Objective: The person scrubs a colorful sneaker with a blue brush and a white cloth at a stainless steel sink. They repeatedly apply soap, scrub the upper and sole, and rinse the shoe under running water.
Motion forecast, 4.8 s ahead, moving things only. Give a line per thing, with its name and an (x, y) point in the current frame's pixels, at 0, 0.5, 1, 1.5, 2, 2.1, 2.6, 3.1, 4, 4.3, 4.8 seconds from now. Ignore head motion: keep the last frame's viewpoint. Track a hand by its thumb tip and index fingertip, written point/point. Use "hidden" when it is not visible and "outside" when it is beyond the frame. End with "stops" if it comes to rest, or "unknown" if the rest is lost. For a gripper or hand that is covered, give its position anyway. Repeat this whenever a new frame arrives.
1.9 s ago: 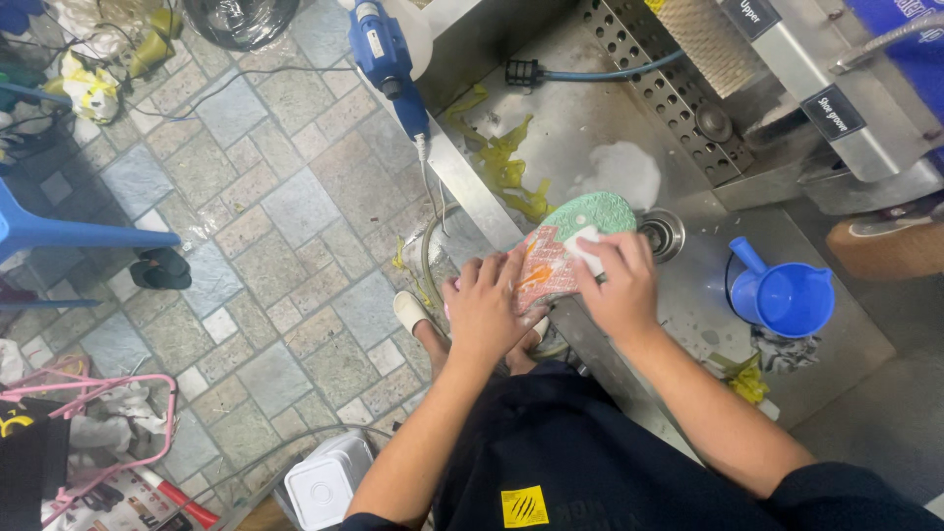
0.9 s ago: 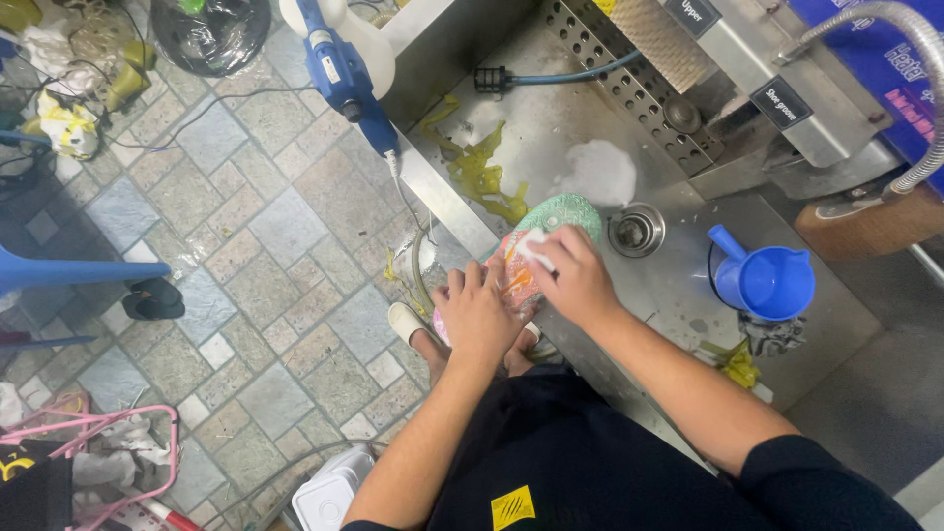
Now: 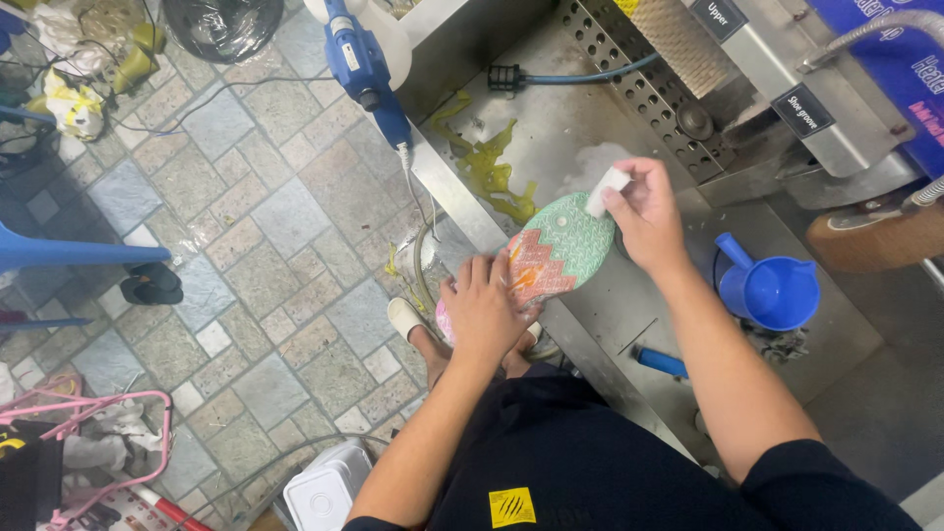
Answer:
white sponge: (608, 190) (583, 199) (568, 205) (580, 199) (599, 241) (604, 216) (592, 202) (587, 219) (579, 245) (589, 203) (541, 263)
left hand: (537, 311)/(503, 250) (547, 307)/(501, 238) (542, 306)/(500, 245) (543, 305)/(496, 243) (544, 305)/(501, 242) (545, 304)/(502, 240) (542, 307)/(498, 244) (546, 306)/(502, 244) (539, 308)/(498, 241) (524, 333)/(475, 263) (519, 331)/(478, 263)
right hand: (608, 189)/(619, 168) (570, 205)/(581, 195) (555, 210)/(561, 201) (580, 192)/(588, 181) (591, 247)/(597, 239) (596, 217)/(604, 211) (588, 210)/(592, 204) (580, 224)/(586, 219) (569, 259)/(574, 251) (586, 208)/(590, 198) (549, 275)/(546, 262)

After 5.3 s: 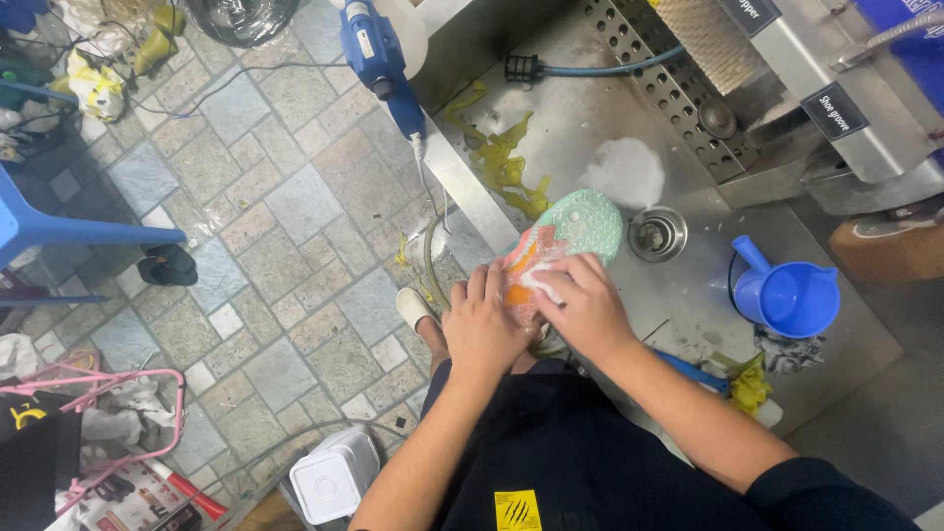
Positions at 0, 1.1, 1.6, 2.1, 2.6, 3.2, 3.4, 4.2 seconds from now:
colorful sneaker: (537, 265) (538, 265) (536, 213) (546, 220) (553, 228) (553, 229) (563, 231) (567, 228)
white sponge: (541, 280) (582, 237) (550, 243) (578, 211) (627, 167) (577, 243) (557, 270) (551, 265)
left hand: (532, 324)/(495, 260) (510, 318)/(478, 264) (528, 297)/(484, 220) (527, 307)/(491, 226) (523, 309)/(495, 228) (528, 306)/(506, 217) (527, 307)/(519, 219) (534, 306)/(527, 223)
right hand: (536, 298)/(534, 282) (579, 247)/(583, 229) (542, 255)/(544, 236) (569, 227)/(566, 209) (624, 168)/(627, 154) (570, 247)/(575, 229) (551, 283)/(551, 262) (547, 277)/(543, 261)

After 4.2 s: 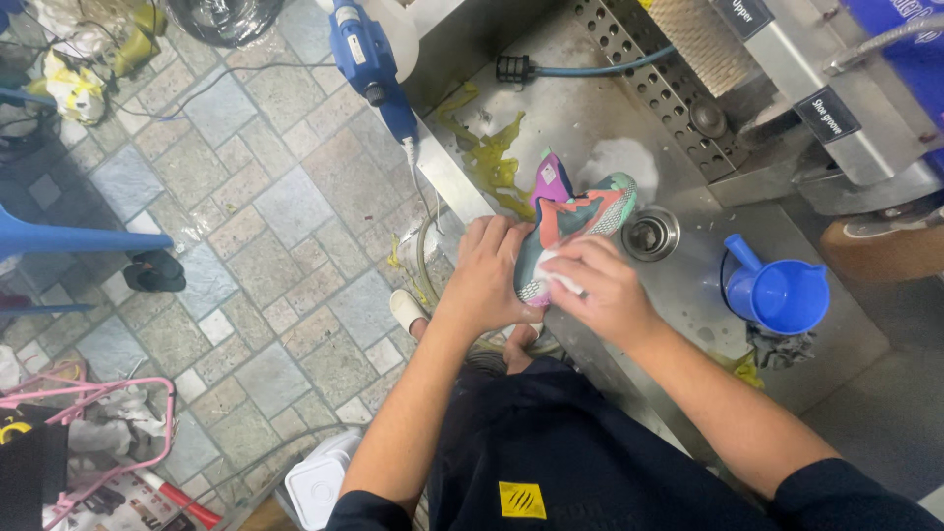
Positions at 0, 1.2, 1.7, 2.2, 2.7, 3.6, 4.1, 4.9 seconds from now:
colorful sneaker: (571, 233) (573, 253) (562, 231) (551, 181) (594, 144) (525, 213) (525, 204) (555, 204)
white sponge: (556, 270) (682, 294) outside hidden hidden outside (706, 381) (659, 181)
left hand: (538, 310)/(531, 228) (506, 286)/(492, 251) (498, 251)/(516, 193) (481, 184)/(511, 145) (521, 139)/(559, 101) (485, 260)/(464, 170) (489, 276)/(466, 203) (510, 270)/(493, 224)
right hand: (552, 282)/(548, 266) (719, 292)/(695, 260) outside outside outside outside (699, 375)/(742, 379) (638, 197)/(654, 177)

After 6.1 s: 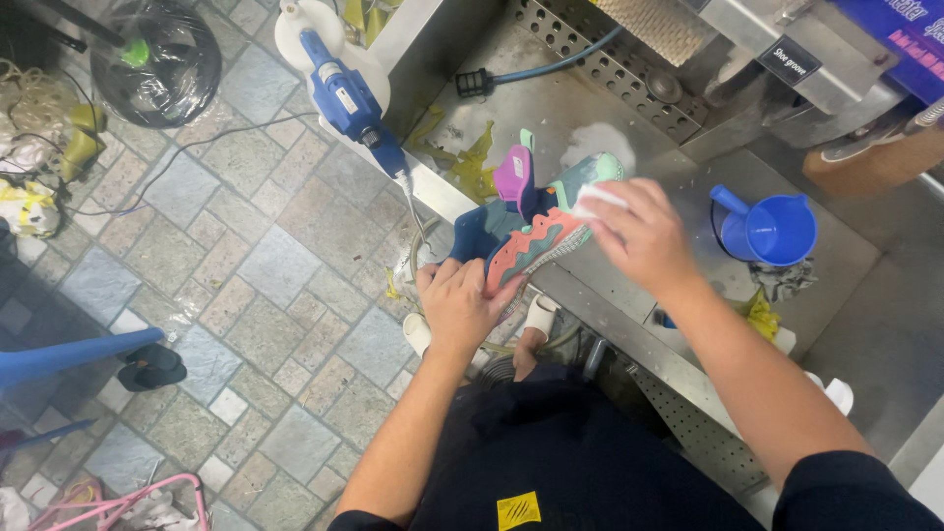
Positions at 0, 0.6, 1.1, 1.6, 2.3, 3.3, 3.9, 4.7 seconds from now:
colorful sneaker: (537, 227) (545, 234) (540, 234) (528, 229) (517, 222) (514, 232) (524, 235) (539, 241)
white sponge: (597, 204) (606, 226) (590, 223) (560, 216) (514, 286) (503, 302) (521, 274) (515, 276)
left hand: (520, 277)/(485, 284) (525, 281)/(488, 282) (522, 271)/(486, 266) (502, 267)/(476, 254) (490, 264)/(476, 263) (495, 325)/(462, 236) (501, 326)/(467, 234) (505, 336)/(490, 247)
right hand: (596, 215)/(589, 196) (598, 238)/(601, 221) (573, 235)/(585, 217) (555, 239)/(552, 221) (512, 300)/(508, 282) (512, 310)/(491, 302) (540, 290)/(516, 282) (515, 290)/(510, 270)

